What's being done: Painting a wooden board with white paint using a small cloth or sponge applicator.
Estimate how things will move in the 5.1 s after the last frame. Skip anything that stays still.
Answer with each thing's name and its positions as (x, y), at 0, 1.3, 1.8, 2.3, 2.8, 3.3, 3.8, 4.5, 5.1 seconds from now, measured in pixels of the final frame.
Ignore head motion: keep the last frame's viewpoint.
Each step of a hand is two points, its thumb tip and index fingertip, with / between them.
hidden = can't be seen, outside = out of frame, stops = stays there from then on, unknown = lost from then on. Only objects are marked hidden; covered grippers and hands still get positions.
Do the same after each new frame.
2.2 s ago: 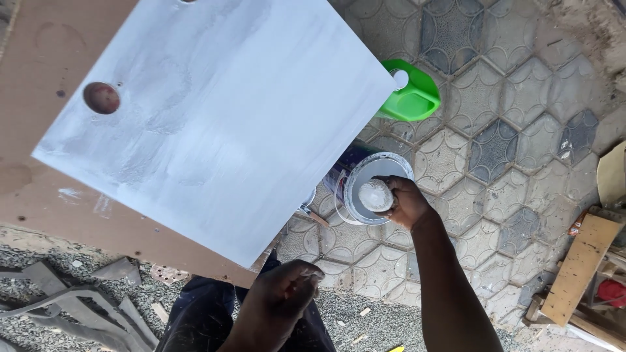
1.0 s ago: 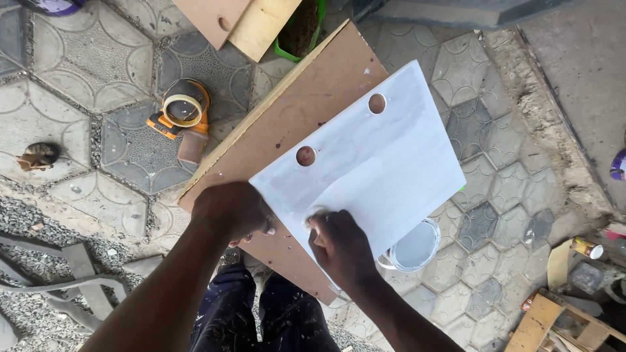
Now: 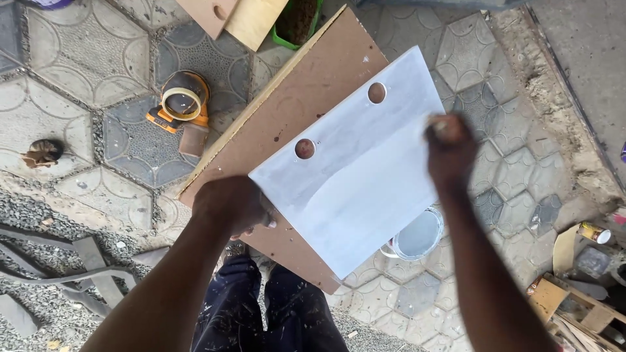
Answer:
paint-soaked cloth applicator: (436, 125) (294, 204) (293, 203) (352, 139) (375, 232) (414, 237) (405, 217) (403, 231) (407, 238)
left hand: (265, 223)/(264, 213) (264, 223)/(268, 220) (266, 223)/(267, 219) (267, 222)/(264, 215) (279, 226)/(271, 220) (397, 306)/(395, 295) (379, 297)/(384, 284) (386, 299)/(383, 289) (385, 301)/(381, 294)
right hand: (430, 125)/(432, 121) (294, 221)/(289, 212) (293, 217)/(290, 207) (350, 146)/(347, 145) (381, 245)/(371, 227) (415, 239)/(413, 235) (400, 216)/(398, 217) (410, 236)/(408, 229) (414, 232)/(417, 236)

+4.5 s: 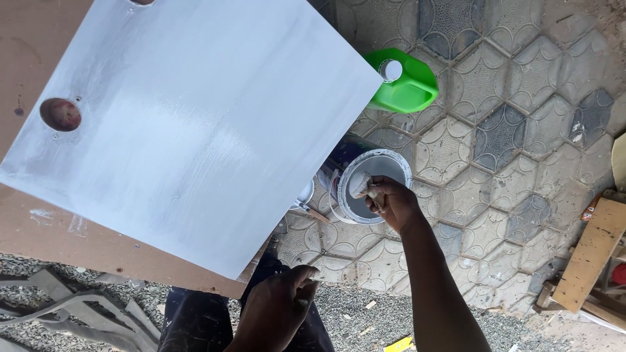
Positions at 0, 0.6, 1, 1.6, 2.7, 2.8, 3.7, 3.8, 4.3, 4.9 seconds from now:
paint-soaked cloth applicator: (361, 185) (364, 194) (368, 194) (216, 135) outside outside outside (100, 66) (90, 102) (2, 144)
left hand: (315, 286)/(317, 271) (311, 290)/(312, 279) (277, 292)/(287, 281) outside outside outside outside outside outside outside
right hand: (371, 190)/(367, 182) (371, 183)/(376, 187) (373, 181)/(371, 183) (234, 141)/(224, 114) outside outside outside (90, 70)/(99, 70) (83, 111)/(81, 100) (3, 147)/outside

